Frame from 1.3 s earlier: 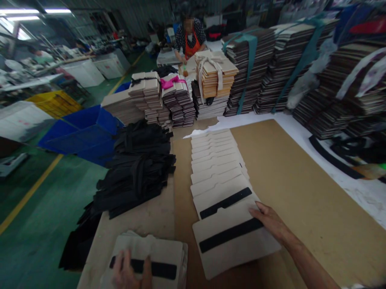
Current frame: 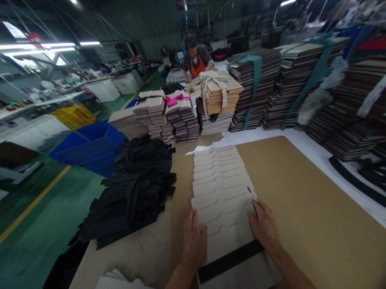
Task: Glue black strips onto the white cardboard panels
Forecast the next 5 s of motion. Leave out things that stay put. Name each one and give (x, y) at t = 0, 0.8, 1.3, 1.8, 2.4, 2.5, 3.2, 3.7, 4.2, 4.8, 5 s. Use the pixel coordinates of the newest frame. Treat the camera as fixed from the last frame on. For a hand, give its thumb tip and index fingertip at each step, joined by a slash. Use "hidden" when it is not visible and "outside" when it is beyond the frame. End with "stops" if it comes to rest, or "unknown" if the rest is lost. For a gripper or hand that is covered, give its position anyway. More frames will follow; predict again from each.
white panel with black strip: (232, 260) (233, 250) stops
left hand: (201, 227)/(197, 212) (200, 207)/(195, 195) (201, 208)/(196, 197) stops
right hand: (250, 212)/(252, 202) (246, 193)/(248, 184) (246, 195)/(247, 187) (246, 196)/(249, 188) (240, 175)/(239, 170) (240, 175)/(240, 169) (236, 169)/(235, 163) (236, 169)/(235, 165) (244, 167)/(243, 164) (233, 164)/(231, 160) (233, 165)/(232, 161)

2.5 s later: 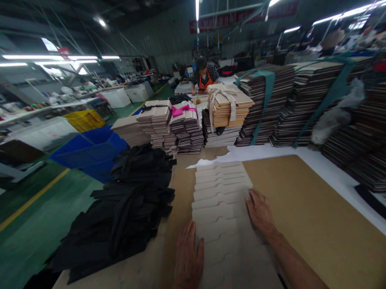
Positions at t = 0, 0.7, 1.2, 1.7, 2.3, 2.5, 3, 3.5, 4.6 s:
right hand: (248, 199)/(248, 191) (243, 190)/(242, 183) (244, 191)/(242, 185) (253, 189)/(251, 184) (240, 184)/(238, 179) (241, 185)/(238, 180) (222, 185)/(220, 181) (229, 183)/(226, 178) (228, 193)/(226, 189)

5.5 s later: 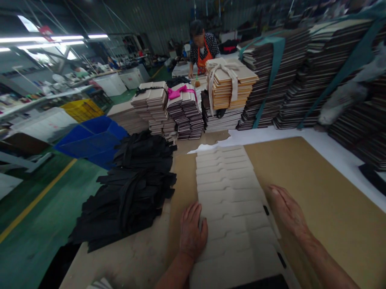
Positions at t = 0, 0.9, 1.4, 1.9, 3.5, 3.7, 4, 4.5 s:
stack of white panels with black strips: (100, 285) (100, 285) (100, 285) outside hidden outside outside outside
white panel with black strip: (242, 277) outside outside outside outside stops
left hand: (202, 219)/(201, 206) (206, 283)/(193, 254) outside/(196, 261) outside unknown
right hand: (275, 192)/(268, 188) outside/(293, 285) outside/(286, 284) outside outside outside/(288, 283) outside outside

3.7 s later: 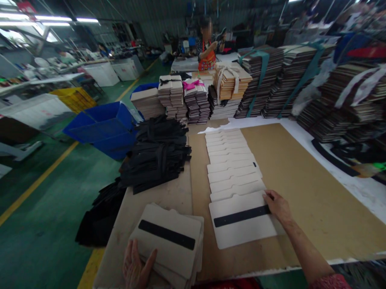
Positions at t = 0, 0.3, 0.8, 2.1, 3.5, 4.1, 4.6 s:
stack of white panels with black strips: (167, 238) (170, 241) (165, 243) (168, 244) (168, 246) (169, 249) (152, 260)
white panel with black strip: (244, 217) (227, 223) (227, 223) (227, 223) hidden hidden hidden
white panel with black strip: (167, 235) (167, 235) (167, 237) (244, 231) (246, 212) stops
white panel with black strip: hidden hidden hidden (168, 240) (227, 240) (247, 241) (247, 241)
left hand: (152, 250)/(135, 240) (156, 250)/(139, 241) (159, 250)/(142, 241) (158, 249)/(144, 239) (158, 250)/(143, 239) (159, 250)/(145, 239) (148, 268)/(141, 264)
right hand: (267, 195)/(266, 194) (224, 218)/(220, 213) (199, 235)/(199, 223) (259, 208)/(260, 202) (250, 227)/(248, 226) (234, 225)/(230, 218) (185, 234)/(186, 230)

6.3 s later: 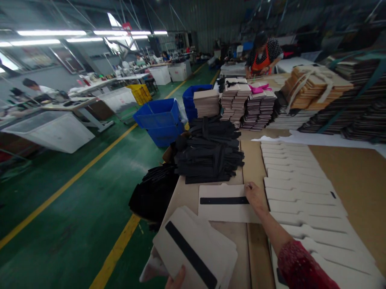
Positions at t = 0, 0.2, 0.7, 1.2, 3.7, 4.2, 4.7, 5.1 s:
stack of white panels with black strips: hidden hidden (194, 252) (189, 257) (178, 264) (183, 263) (189, 262) (189, 260)
white panel with black strip: (226, 201) (228, 199) (228, 187) stops
white panel with black strip: hidden hidden hidden hidden (205, 247) (217, 229) (222, 224) (222, 216)
right hand: (247, 185)/(245, 187) (247, 184)/(247, 185) (236, 210)/(234, 207) (228, 242)/(226, 241) (229, 253)/(231, 249) (243, 222)/(241, 221) (233, 235)/(235, 225) (216, 257)/(212, 257)

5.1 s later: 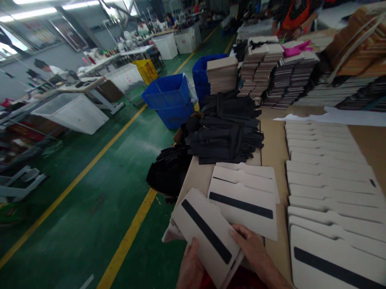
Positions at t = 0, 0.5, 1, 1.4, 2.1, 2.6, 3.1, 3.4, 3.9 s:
stack of white panels with black strips: (206, 232) (229, 222) (231, 219) (232, 221) (228, 235) (226, 235) (229, 235) stops
white panel with black strip: (241, 206) (241, 206) (241, 206) (241, 206) (241, 206) (241, 206) (241, 206) (241, 206) (241, 195)
left hand: (197, 237)/(197, 232) (222, 232)/(225, 236) (203, 218)/(199, 206) (202, 218)/(201, 203) (196, 218)/(197, 208) (197, 216)/(199, 206) (199, 212)/(200, 203) (208, 198)/(208, 186) (209, 197)/(207, 185)
right hand: (231, 231)/(227, 230) (255, 212)/(248, 205) (262, 244)/(265, 230) (263, 240)/(265, 231) (261, 250)/(265, 238) (259, 250)/(266, 240) (263, 239)/(271, 230) (261, 213)/(271, 206) (260, 215)/(269, 205)

